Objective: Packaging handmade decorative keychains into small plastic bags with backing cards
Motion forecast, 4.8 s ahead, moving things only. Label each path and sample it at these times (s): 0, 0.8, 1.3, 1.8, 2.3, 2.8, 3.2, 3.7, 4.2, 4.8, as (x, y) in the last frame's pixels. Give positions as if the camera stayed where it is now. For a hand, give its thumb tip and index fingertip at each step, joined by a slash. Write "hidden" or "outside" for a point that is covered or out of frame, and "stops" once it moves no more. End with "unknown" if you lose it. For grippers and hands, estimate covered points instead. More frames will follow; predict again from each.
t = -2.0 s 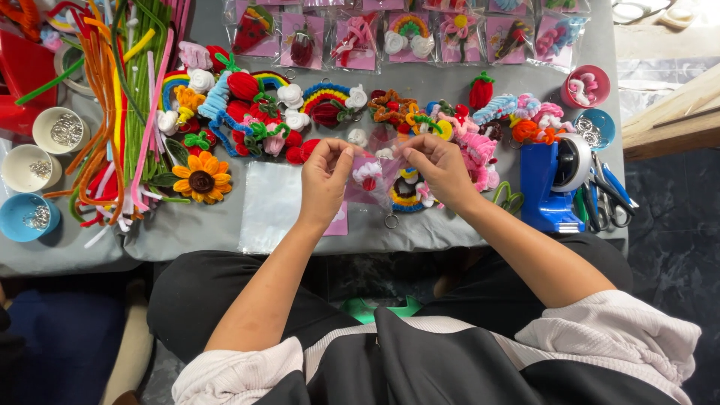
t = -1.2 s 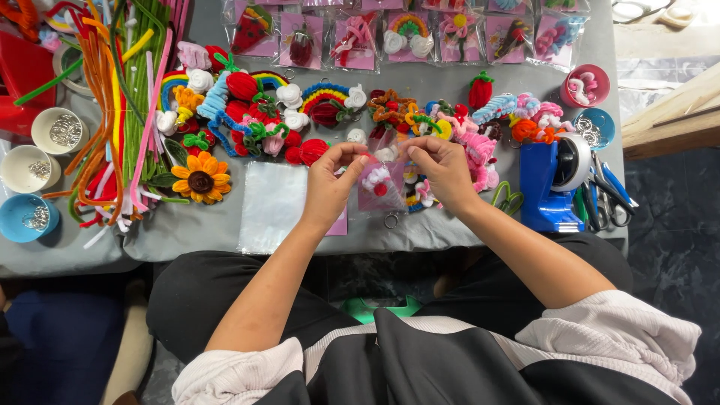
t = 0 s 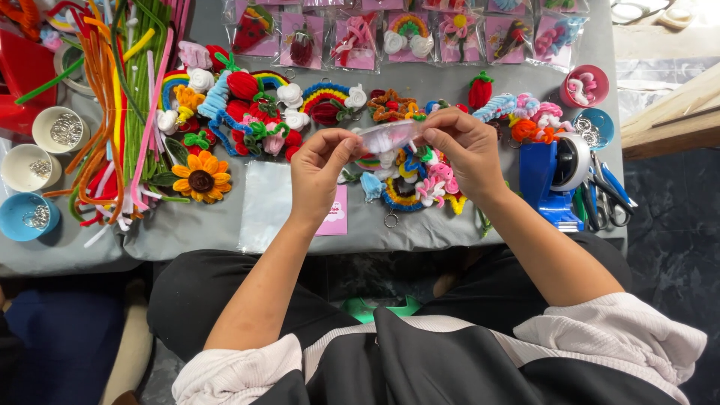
bagged white and red keychain with pink backing card: (387, 137) (390, 168) (390, 170) (388, 169) (388, 173) (387, 172) (385, 170) (383, 168) (378, 171) (404, 166)
left hand: (352, 139)/(355, 138) (364, 191)/(367, 192) (359, 186)/(365, 193) (360, 189)/(367, 196) (356, 188)/(362, 194) (354, 187)/(361, 194) (359, 183)/(366, 189) (353, 180)/(360, 185) (345, 176)/(351, 182) (373, 155)/(373, 151)
right hand: (423, 131)/(421, 127) (421, 184)/(421, 183) (423, 179)/(422, 178) (424, 179)/(419, 181) (425, 181)/(423, 181) (422, 183)/(423, 179) (392, 205)/(393, 174) (399, 194)/(396, 191) (407, 195)/(405, 193) (443, 152)/(437, 160)

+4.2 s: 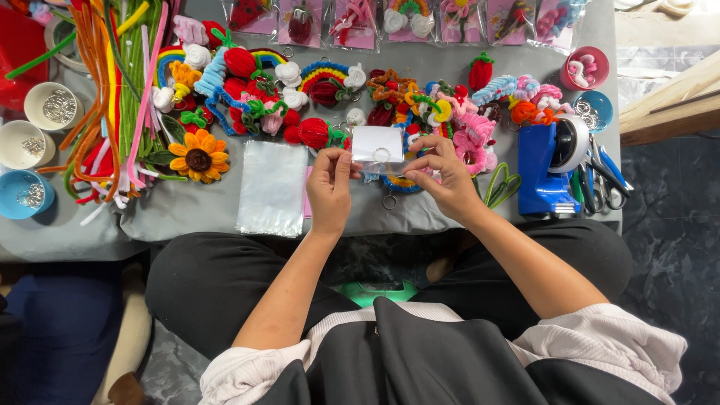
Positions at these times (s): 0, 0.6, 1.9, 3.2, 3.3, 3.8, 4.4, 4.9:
bagged white and red keychain with pink backing card: (378, 149) (405, 142) stops
left hand: (345, 153)/(351, 160) (374, 130)/(374, 126) (373, 160)/(373, 161) (380, 156)/(370, 173) stops
right hand: (407, 173)/(405, 171) (444, 127)/(438, 135) (427, 166)/(430, 170) (429, 166)/(430, 178) (431, 164)/(433, 175) (583, 174)/(584, 177) (576, 202)/(571, 202) (581, 202)/(579, 207)

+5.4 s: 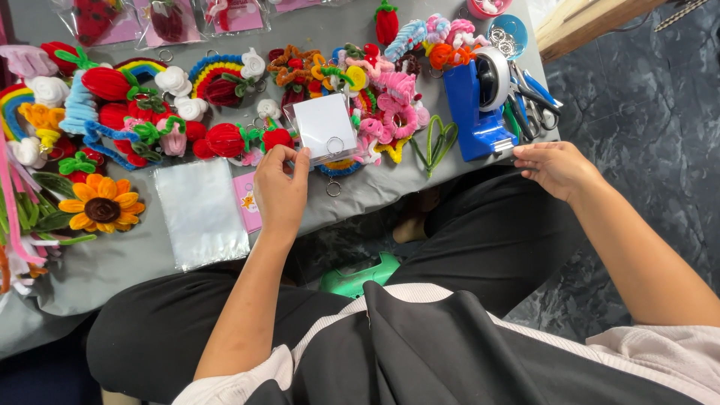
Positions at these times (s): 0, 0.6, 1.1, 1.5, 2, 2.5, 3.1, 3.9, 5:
bagged white and red keychain with pink backing card: (324, 126) (324, 128) (320, 128) (320, 126) (322, 127) (320, 127) (318, 128) (326, 121) (302, 138)
piece of clear tape: (507, 150) (449, 188) (333, 141) (330, 145) (329, 149) hidden hidden hidden hidden
left hand: (305, 150)/(299, 169) (304, 149)/(299, 168) (305, 149)/(299, 167) (303, 148)/(301, 168) (304, 148)/(301, 169) (303, 149)/(301, 170) (299, 149)/(297, 168) (272, 107)/(281, 89) (304, 139)/(295, 117)
right hand: (514, 150)/(515, 152) (455, 187)/(451, 187) (338, 141)/(334, 134) (334, 141)/(330, 136) (331, 145)/(334, 136) (338, 148)/(328, 141) (340, 161)/(339, 138) (357, 72)/(352, 76) (327, 168)/(315, 86)

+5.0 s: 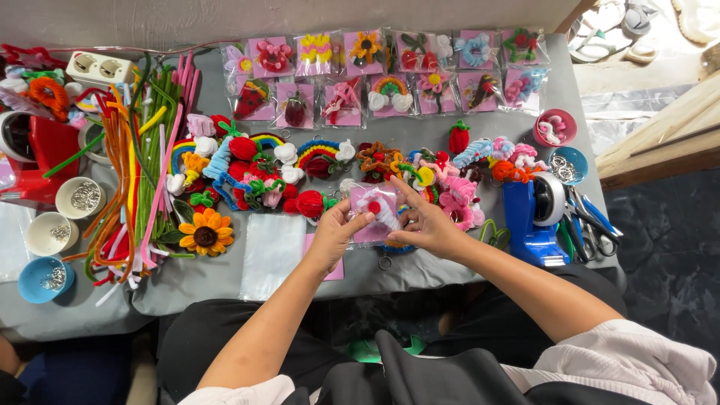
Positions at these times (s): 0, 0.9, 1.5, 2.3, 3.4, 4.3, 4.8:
bagged white and red keychain with pink backing card: (375, 213) (374, 212) (375, 212) (478, 60) (466, 52) hidden hidden
left hand: (376, 215)/(373, 196) (375, 212)/(374, 200) (374, 213)/(373, 201) (369, 213)/(369, 196) (364, 207)/(369, 198) (241, 217)/(235, 218) (264, 232)/(236, 225)
right hand: (389, 241)/(395, 176) (389, 241)/(395, 179) (389, 240)/(395, 181) (491, 66)/(505, 29) (473, 53)/(483, 28) (441, 203)/(435, 187) (426, 221)/(420, 209)

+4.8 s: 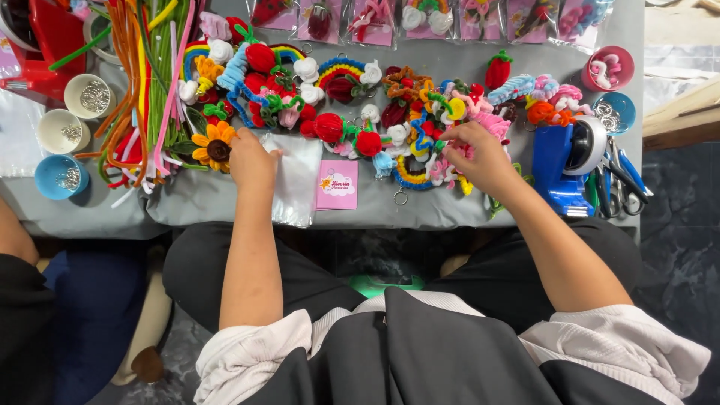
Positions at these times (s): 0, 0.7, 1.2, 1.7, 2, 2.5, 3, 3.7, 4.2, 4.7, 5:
pink printed backing card: (338, 185) (338, 185) (336, 185) (363, 166) (429, 95) (422, 75) (415, 80) (413, 82) (405, 102) (388, 142) (385, 143)
small clear plastic bag: (291, 181) (291, 181) (288, 179) (310, 154) (355, 160) (377, 165) (382, 168) stops
left hand: (278, 152)/(250, 141) (262, 150)/(253, 142) (274, 149)/(273, 143) (300, 135)/(306, 141) (364, 132)/(369, 138) (368, 127)/(373, 130) (379, 137)/(380, 136) (382, 140)/(380, 138) (381, 140)/(379, 137) (379, 139)/(378, 138) (380, 134)/(379, 130)
right hand: (447, 152)/(442, 139) (350, 193)/(350, 173) (351, 187)/(348, 157) (385, 163)/(384, 164) (460, 94)/(456, 97) (446, 89)/(447, 75) (448, 85)/(452, 72) (448, 87)/(451, 74) (437, 99)/(437, 85) (412, 128)/(404, 119) (406, 139)/(400, 121)

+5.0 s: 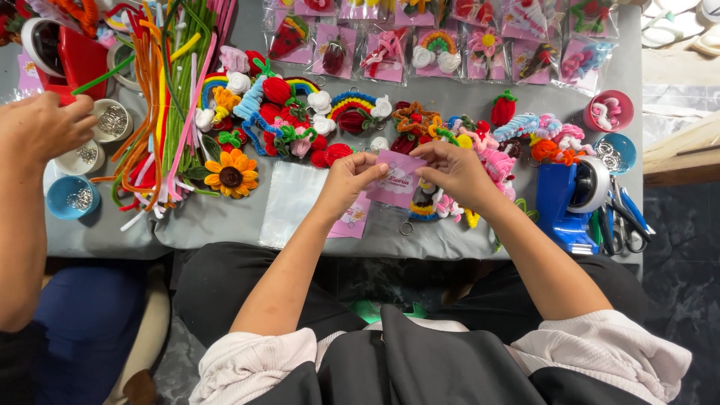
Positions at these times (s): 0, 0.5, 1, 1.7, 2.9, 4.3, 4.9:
pink printed backing card: (396, 178) (400, 174) (398, 181) (390, 191) (403, 177) (407, 176) (408, 175)
small clear plastic bag: (391, 197) (396, 188) (397, 185) (394, 182) (408, 164) (412, 163) (413, 161)
left hand: (389, 167)/(389, 163) (397, 182)/(397, 179) (395, 183)/(398, 176) (394, 184)/(397, 176) (233, 98)/(229, 97) (248, 98)/(219, 78) (246, 80)/(232, 61)
right hand: (415, 173)/(409, 155) (424, 162)/(415, 147) (418, 176)/(414, 153) (413, 186)/(401, 170) (429, 168)/(418, 151) (434, 167)/(423, 154) (435, 161)/(422, 152)

